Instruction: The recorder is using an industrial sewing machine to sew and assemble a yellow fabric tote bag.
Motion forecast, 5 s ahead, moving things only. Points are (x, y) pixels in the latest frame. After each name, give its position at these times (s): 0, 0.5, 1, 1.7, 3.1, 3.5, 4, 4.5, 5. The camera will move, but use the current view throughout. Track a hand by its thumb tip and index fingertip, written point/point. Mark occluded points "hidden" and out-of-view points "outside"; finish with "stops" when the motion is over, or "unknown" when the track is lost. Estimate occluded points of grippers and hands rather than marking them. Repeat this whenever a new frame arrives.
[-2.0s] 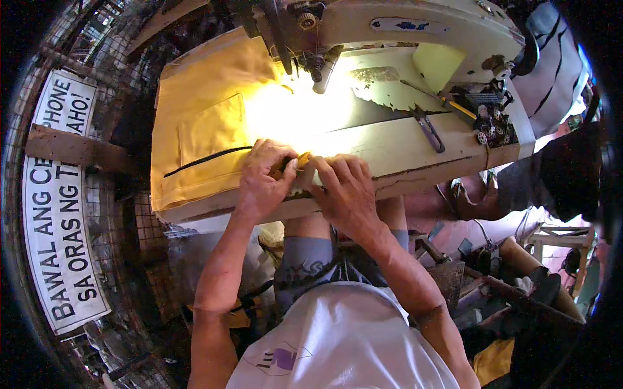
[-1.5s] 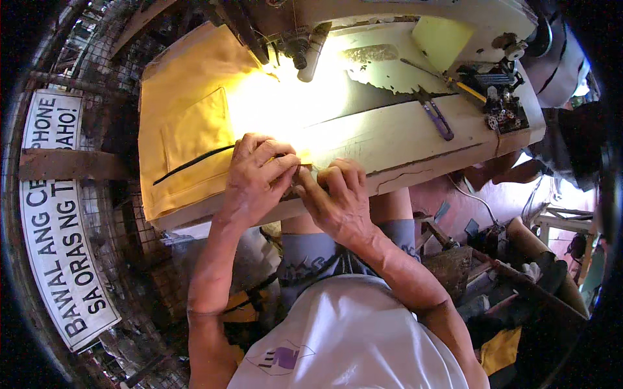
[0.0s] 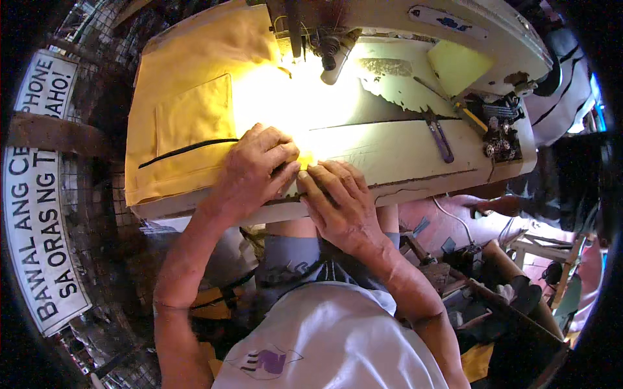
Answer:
yellow fabric tote bag: (206, 115) (207, 112) (209, 99) (210, 84) (197, 57) stops
left hand: (293, 165)/(294, 152) (301, 166)/(296, 142) (298, 160)/(295, 135) (290, 145)/(296, 126) (285, 107)/(289, 96) (290, 102)/(293, 89) (287, 97)/(291, 84) stops
right hand: (312, 197)/(308, 177) (320, 200)/(310, 173) (315, 196)/(308, 171) (311, 173)/(305, 141) (344, 134)/(337, 114) (483, 128)/(499, 114) unknown

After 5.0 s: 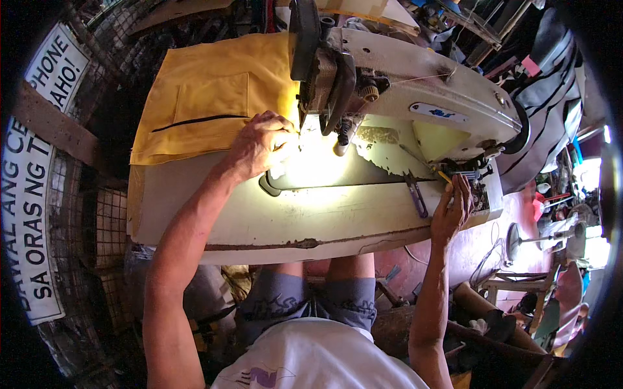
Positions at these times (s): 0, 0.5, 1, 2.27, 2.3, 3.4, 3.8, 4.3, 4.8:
yellow fabric tote bag: (218, 95) (217, 101) (215, 96) (173, 188) (180, 179) (170, 189) stops
purple thread snips: (417, 195) (417, 195) (417, 195) (417, 195) (417, 195) (283, 183) (262, 159) stops
black sewing machine handwheel: (521, 131) (521, 131) (521, 131) (532, 134) (542, 140) (511, 124) stops
left hand: (293, 149)/(294, 140) (292, 160)/(293, 153) (294, 152)/(294, 139) (256, 160)/(256, 133) (256, 162)/(258, 137) (267, 152)/(267, 148) (276, 151)/(278, 145) stops
right hand: (452, 187)/(457, 177) (451, 188)/(466, 174) (499, 163)/(516, 152) (524, 140)/(527, 133) (526, 155)/(529, 148) (300, 200)/(292, 169) (279, 177)/(280, 164) (278, 176)/(281, 160) (282, 170)/(284, 157)

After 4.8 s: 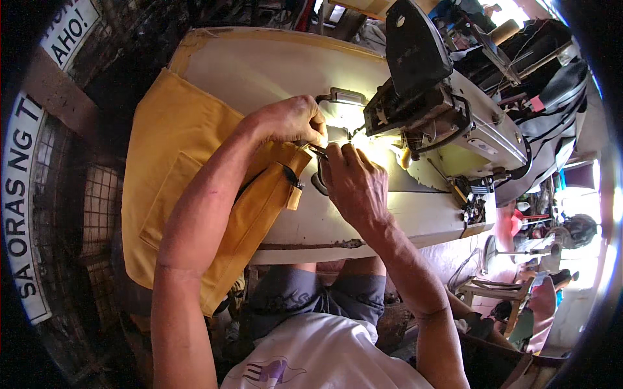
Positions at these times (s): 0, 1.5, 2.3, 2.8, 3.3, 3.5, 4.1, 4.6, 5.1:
purple thread snips: (319, 152) (430, 198) stops
thin sewing thread: (334, 138) (340, 154) (342, 161) (345, 185) (351, 189) (343, 172) (344, 143) (334, 137) (335, 149)
left hand: (321, 145)/(320, 140) (334, 164)/(337, 159) (332, 164)/(338, 166) (336, 200)/(345, 201) (341, 201)/(348, 200) (334, 199)/(344, 198) (338, 128)/(328, 120) (333, 119)/(323, 120) (337, 172)/(332, 172)
right hand: (329, 168)/(336, 156) (429, 199)/(438, 188) (523, 169)/(523, 162) (523, 159)/(525, 156) (432, 189)/(439, 177) (344, 160)/(353, 156) (351, 176)/(353, 182) (340, 171)/(344, 170) (346, 139)/(349, 130)

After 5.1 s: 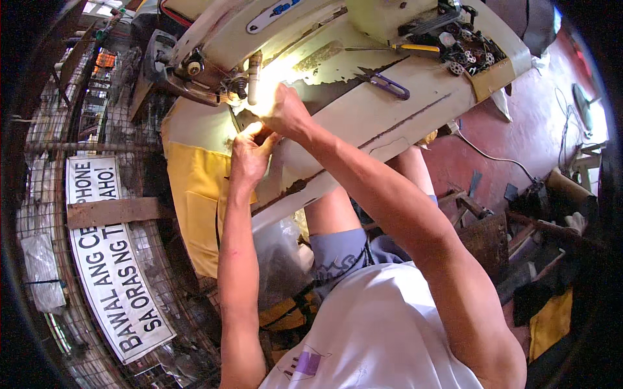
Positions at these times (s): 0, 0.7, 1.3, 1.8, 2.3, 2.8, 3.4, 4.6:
thin sewing thread: (261, 122) (269, 120) (278, 126) (256, 112) (244, 111) (258, 124) (271, 132) hidden
left hand: (279, 134)/(277, 137) (275, 131)/(274, 128) (253, 107)/(259, 108) (255, 121)/(260, 119) (245, 123)/(244, 116) (253, 112)/(256, 113) (280, 152)/(280, 149) (336, 220)/(341, 214)
right hand: (260, 110)/(262, 99) (276, 87)/(283, 83) (311, 149)/(311, 145) (262, 114)/(269, 102) (253, 109)/(258, 108) (272, 147)/(273, 144) (254, 107)/(258, 108) (259, 132)/(259, 131)

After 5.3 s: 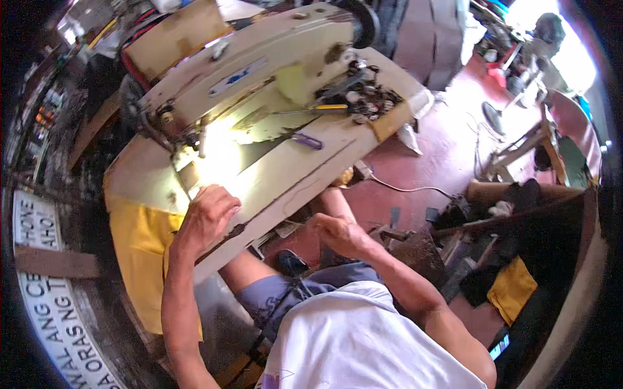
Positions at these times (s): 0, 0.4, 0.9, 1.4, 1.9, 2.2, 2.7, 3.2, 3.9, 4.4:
purple thread snips: (306, 140) (300, 140) (275, 204) (282, 174) (291, 141) (289, 141) (290, 135) (291, 131) stops
thin sewing thread: hidden (245, 216) (250, 201) (217, 190) (184, 170) stops
left hand: (234, 214)/(236, 208) (244, 225)/(242, 223) (245, 202)/(243, 198) (222, 201)/(218, 198) (186, 175)/(183, 165) stops
right hand: (316, 237)/(313, 228) (310, 144)/(311, 133) (288, 202)/(283, 191) (280, 176)/(287, 171) (294, 140)/(295, 124) (297, 140)/(297, 126) stops

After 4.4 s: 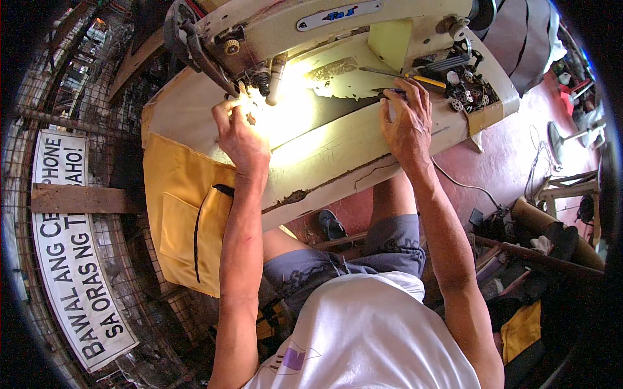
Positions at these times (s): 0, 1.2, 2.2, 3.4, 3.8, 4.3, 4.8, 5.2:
purple thread snips: (387, 92) (402, 96) (402, 96) (402, 96) (402, 96) (402, 96) (402, 96) hidden
thin sewing thread: (249, 105) (255, 107) (258, 106) (314, 155) (267, 112) (272, 108) (285, 108) (284, 105)
left hand: (249, 114)/(249, 106) (248, 114)/(245, 105) (252, 111)/(250, 108) (309, 171)/(309, 155) (263, 118)/(259, 119) (263, 114)/(263, 112) (267, 116)/(265, 116) (270, 113)/(268, 113)
right hand: (387, 104)/(391, 93) (262, 103)/(267, 101) (254, 104)/(260, 101) (325, 162)/(326, 159) (280, 118)/(282, 117) (282, 104)/(286, 98) (302, 108)/(304, 100) (300, 110)/(299, 103)

